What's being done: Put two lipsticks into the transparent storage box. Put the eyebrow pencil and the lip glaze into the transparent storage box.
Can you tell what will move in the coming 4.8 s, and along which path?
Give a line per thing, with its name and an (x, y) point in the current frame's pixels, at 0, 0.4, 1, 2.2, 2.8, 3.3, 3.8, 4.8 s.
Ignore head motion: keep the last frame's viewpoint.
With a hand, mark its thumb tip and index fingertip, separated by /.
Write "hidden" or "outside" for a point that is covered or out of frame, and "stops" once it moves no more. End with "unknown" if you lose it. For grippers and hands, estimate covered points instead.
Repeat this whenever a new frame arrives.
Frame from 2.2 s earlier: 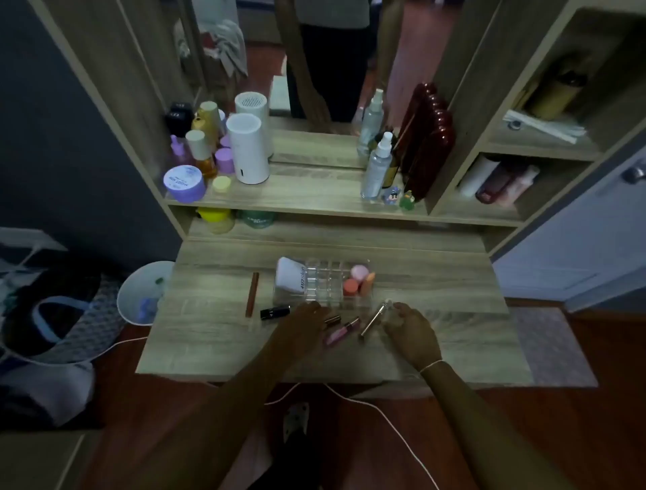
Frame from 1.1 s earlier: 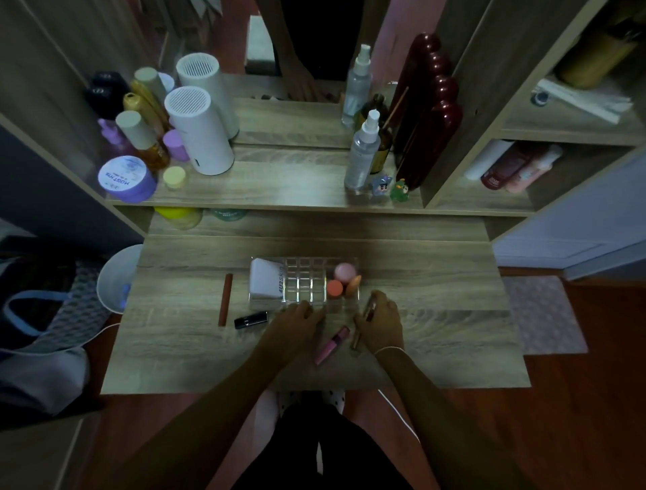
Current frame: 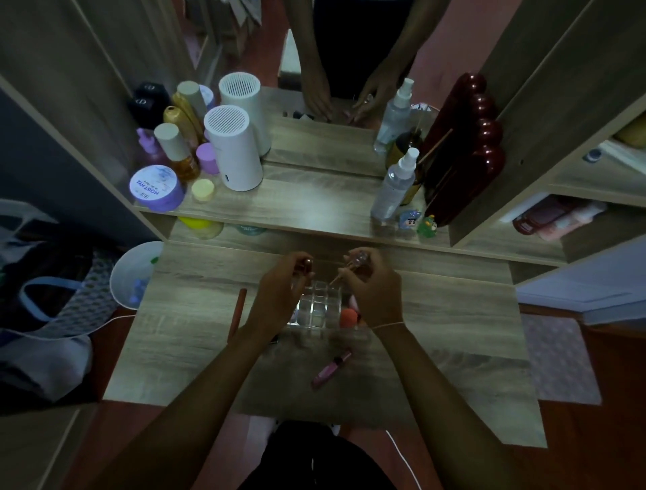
brown and gold lipstick: (305, 269) (302, 276) (304, 280) (309, 282) stops
slim gold lipstick with silver top: (348, 269) (331, 274) (326, 280) (326, 285) stops
reddish-brown eyebrow pencil: (237, 314) (237, 314) (237, 314) (237, 314) (237, 314) (232, 300) (226, 283) (300, 295)
pink lip glaze tube: (332, 369) (332, 369) (332, 369) (332, 369) (328, 375) (316, 361) (304, 346) (364, 285)
left hand: (310, 274)/(310, 260) (305, 281)/(309, 269) (302, 286)/(307, 273) (273, 317)/(266, 298) (243, 312)/(233, 300) (230, 301)/(229, 290) (233, 285)/(225, 267) (305, 301)/(306, 291)
right hand: (342, 270)/(351, 254) (327, 281)/(327, 266) (325, 291)/(320, 276) (344, 311)/(343, 292) (325, 375)/(337, 367) (308, 369)/(313, 344) (298, 361)/(293, 337) (348, 292)/(357, 281)

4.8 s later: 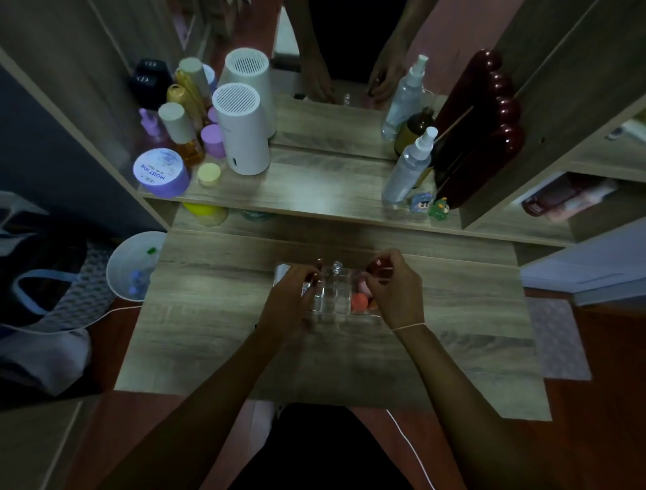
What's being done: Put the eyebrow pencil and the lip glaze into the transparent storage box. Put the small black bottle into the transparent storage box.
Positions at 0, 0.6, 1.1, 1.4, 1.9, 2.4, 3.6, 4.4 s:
pink lip glaze tube: (376, 269) (351, 269) stops
small black bottle: (274, 327) (274, 327) (274, 327) (274, 327) (267, 328) (285, 329) (345, 289) (341, 288)
left hand: (317, 287)/(318, 276) (319, 288)/(314, 279) (318, 289)/(311, 278) (251, 297)/(246, 281) (231, 322)/(217, 304) (230, 321)/(215, 302) (299, 340)/(293, 303) (298, 340)/(291, 307)
right hand: (361, 276)/(371, 265) (349, 278)/(348, 268) (343, 278)/(347, 260) (361, 276)/(367, 257) (273, 347)/(260, 332) (280, 337)/(275, 321) (339, 295)/(341, 283) (335, 298)/(336, 287)

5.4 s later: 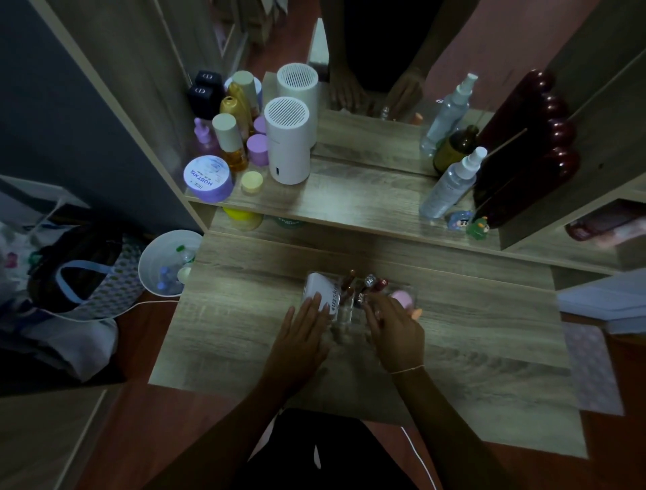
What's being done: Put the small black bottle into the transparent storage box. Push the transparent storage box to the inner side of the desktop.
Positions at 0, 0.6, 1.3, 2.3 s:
small black bottle: (360, 300) (373, 294) stops
transparent storage box: (357, 303) (359, 302) (360, 301) (434, 306)
left hand: (331, 346)/(322, 313) (308, 303)/(291, 280) (309, 337)/(301, 307) (389, 341)/(377, 311)
right hand: (369, 309)/(371, 301) (390, 341)/(417, 315) (382, 349)/(412, 328) (464, 347)/(490, 329)

